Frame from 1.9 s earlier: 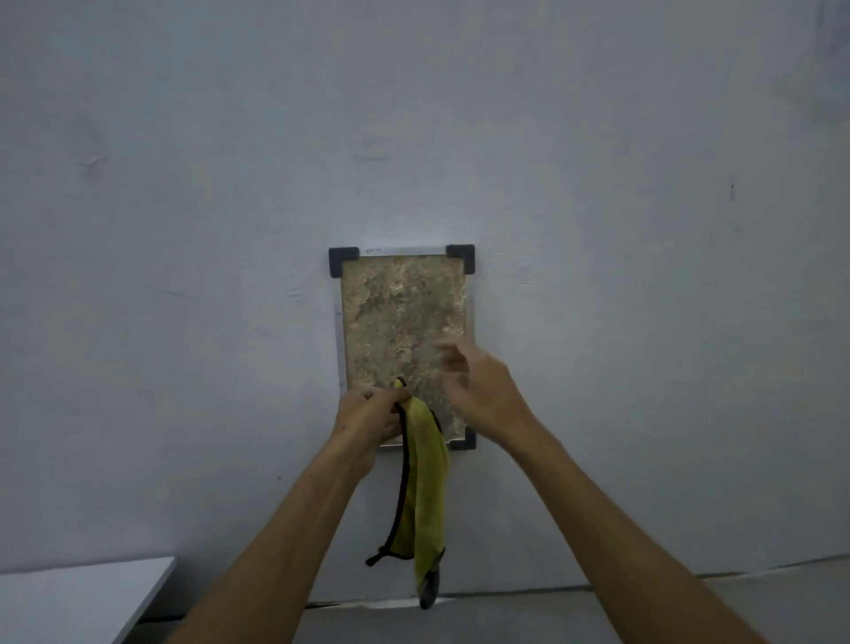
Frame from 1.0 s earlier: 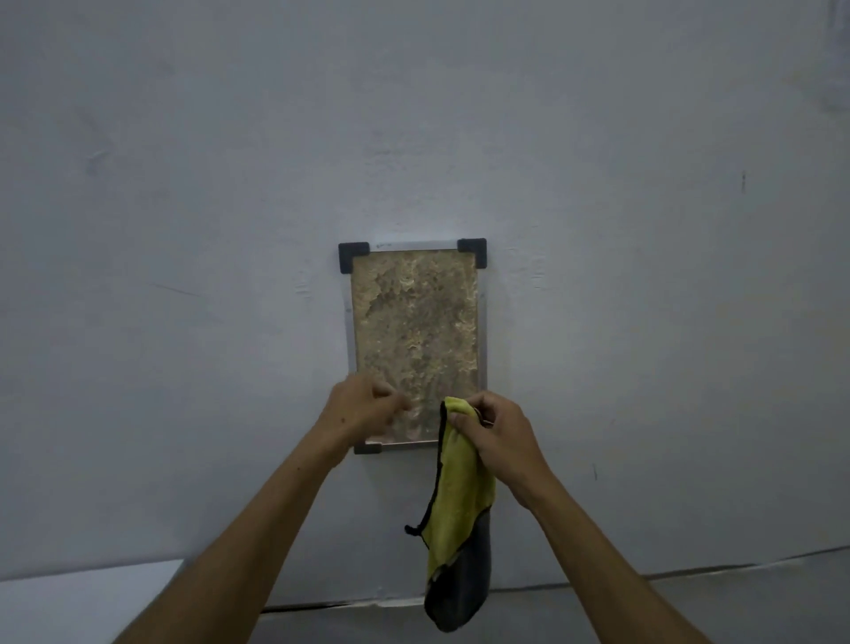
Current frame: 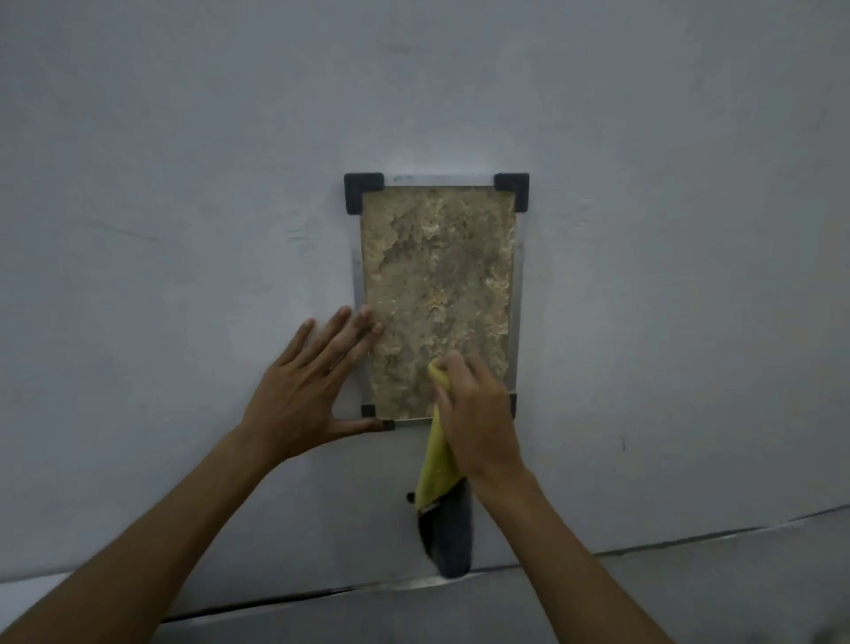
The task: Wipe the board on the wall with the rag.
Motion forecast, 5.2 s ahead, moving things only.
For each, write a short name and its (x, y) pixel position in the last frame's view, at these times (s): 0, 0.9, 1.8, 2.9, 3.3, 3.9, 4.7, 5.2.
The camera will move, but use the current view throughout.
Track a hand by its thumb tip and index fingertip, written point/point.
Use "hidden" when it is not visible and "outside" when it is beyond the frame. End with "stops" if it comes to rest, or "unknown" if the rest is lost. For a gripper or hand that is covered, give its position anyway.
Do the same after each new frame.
yellow and grey rag: (440, 478) (448, 463) (455, 464) (455, 508) (458, 493) (430, 497) (430, 509) (492, 496)
right hand: (440, 374)/(442, 368) (438, 385)/(440, 371) (455, 391)/(462, 378) (462, 412)/(469, 402) (486, 409)/(495, 398) (448, 409)/(455, 400) (472, 406)/(480, 396) (497, 409)/(501, 404)

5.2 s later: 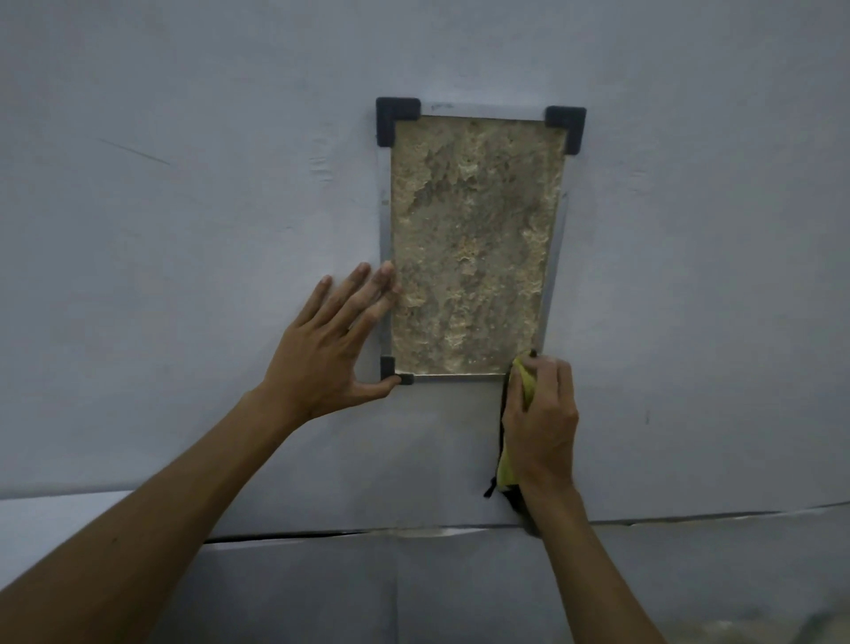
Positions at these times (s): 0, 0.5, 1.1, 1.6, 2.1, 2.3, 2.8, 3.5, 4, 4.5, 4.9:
yellow and grey rag: (509, 458) (497, 470) (494, 462) (498, 444) (459, 430) (433, 483) (495, 461) (468, 440) (424, 442) (438, 428) (384, 452)
left hand: (399, 373)/(389, 282) (399, 372)/(389, 282) (398, 372)/(388, 283) (398, 373)/(388, 283) (398, 372)/(388, 283) (397, 372)/(389, 283) (399, 372)/(389, 283) (396, 369)/(390, 283) (396, 370)/(389, 283) (384, 365)/(381, 273) (385, 362)/(376, 270)
right hand: (522, 371)/(526, 367) (521, 369)/(523, 365) (506, 369)/(509, 361) (501, 348)/(502, 338) (498, 327)/(504, 324) (482, 367)/(487, 362) (487, 371)/(489, 360) (467, 339)/(465, 335) (449, 342)/(447, 324) (410, 330)/(406, 316) (403, 354)/(399, 345)

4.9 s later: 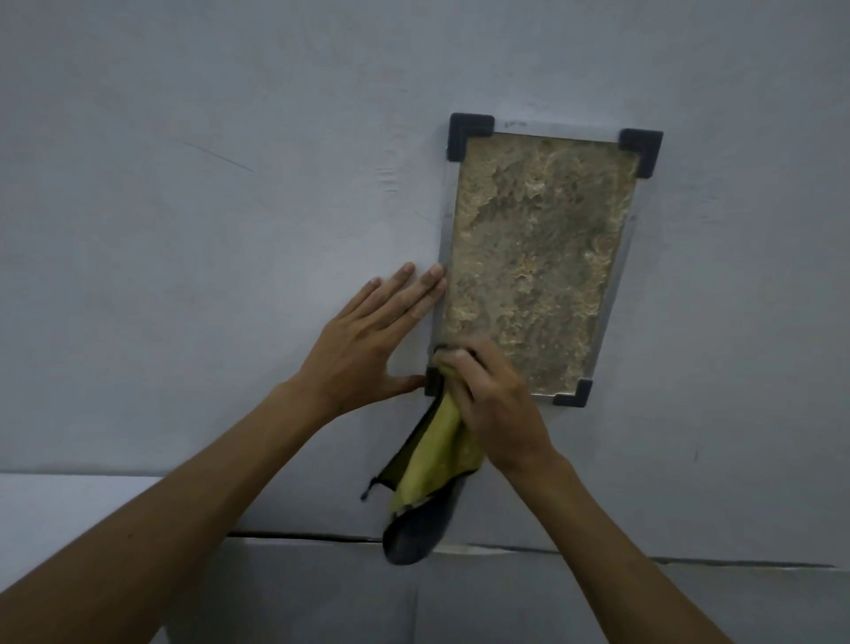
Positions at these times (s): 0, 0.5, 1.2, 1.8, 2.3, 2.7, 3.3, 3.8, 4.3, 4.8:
yellow and grey rag: (429, 465) (452, 470) (464, 501) (443, 485) (481, 487) (409, 483) (486, 483) (498, 493) (474, 493) (504, 424)
left hand: (433, 373)/(433, 281) (434, 370)/(434, 281) (436, 371)/(435, 281) (435, 365)/(439, 278) (439, 356)/(440, 278) (438, 365)/(439, 278) stops
right hand: (453, 367)/(449, 357) (455, 391)/(445, 379) (488, 411)/(474, 388) (492, 382)/(490, 365) (471, 411)/(464, 393) (466, 383)/(457, 365) (488, 389)/(480, 374) (481, 391)/(476, 376) (501, 406)/(494, 393) (492, 311)/(486, 295)

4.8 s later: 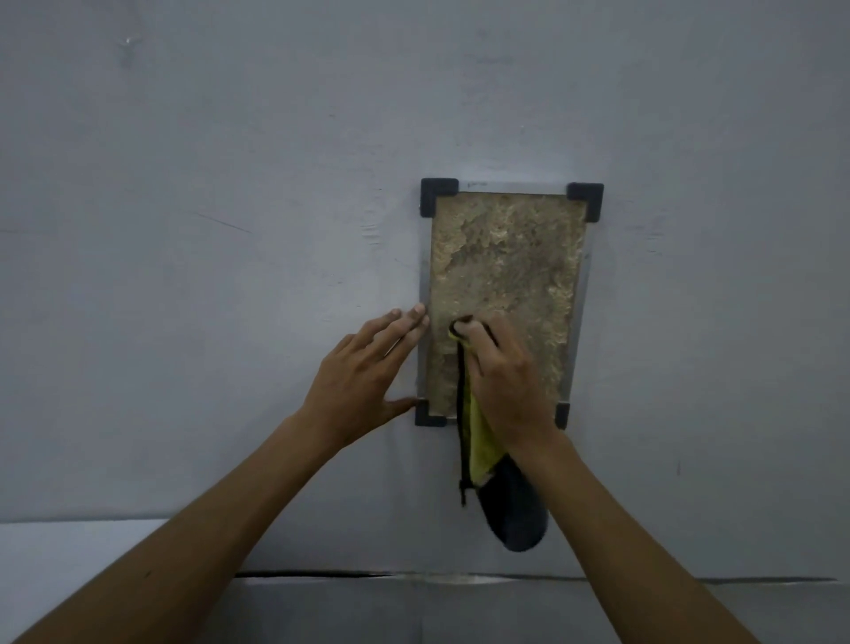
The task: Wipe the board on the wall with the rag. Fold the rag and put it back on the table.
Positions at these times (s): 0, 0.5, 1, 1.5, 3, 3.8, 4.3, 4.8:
yellow and grey rag: (486, 449) (451, 533) (521, 519) (480, 530) (488, 572) (402, 534) (428, 546) (414, 556)
left hand: (422, 400)/(420, 317) (422, 402)/(420, 318) (429, 410)/(420, 318) (431, 402)/(424, 319) (520, 365)/(499, 405) (383, 350)/(386, 382) (353, 473)/(320, 463) (286, 488)/(300, 479)
right hand: (470, 344)/(464, 331) (470, 446)/(455, 423) (532, 439)/(519, 422) (467, 426)/(458, 410) (566, 382)/(557, 395) (529, 446)/(502, 432) (527, 426)/(516, 433) (498, 516)/(496, 495)

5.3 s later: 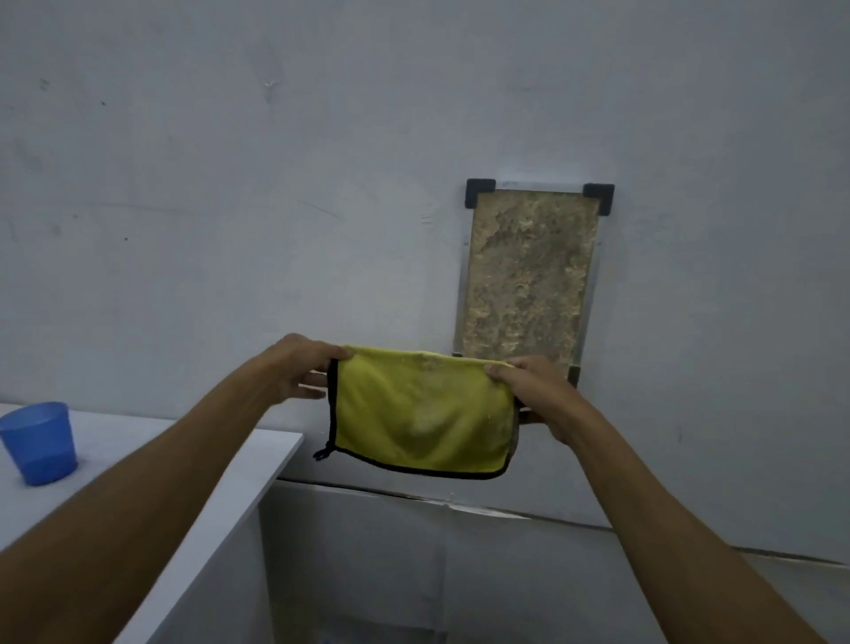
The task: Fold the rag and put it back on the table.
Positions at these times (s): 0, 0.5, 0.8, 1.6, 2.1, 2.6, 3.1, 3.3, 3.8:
yellow and grey rag: (422, 413) (398, 447) (388, 421) (360, 393) (290, 417) (225, 445) (238, 458) (240, 455) (214, 452)
left hand: (353, 359)/(341, 368) (410, 361)/(402, 387) (380, 375)/(400, 376) (345, 426)/(341, 415) (286, 394)/(290, 405) (223, 422)/(204, 425) (234, 454)/(232, 436) (235, 451)/(230, 440) (333, 408)/(332, 393)
right hand: (486, 365)/(485, 382) (413, 359)/(414, 398) (391, 364)/(388, 379) (388, 350)/(384, 357) (333, 376)/(325, 381) (273, 420)/(278, 427) (273, 450)/(273, 439) (275, 447)/(276, 436) (352, 400)/(352, 394)

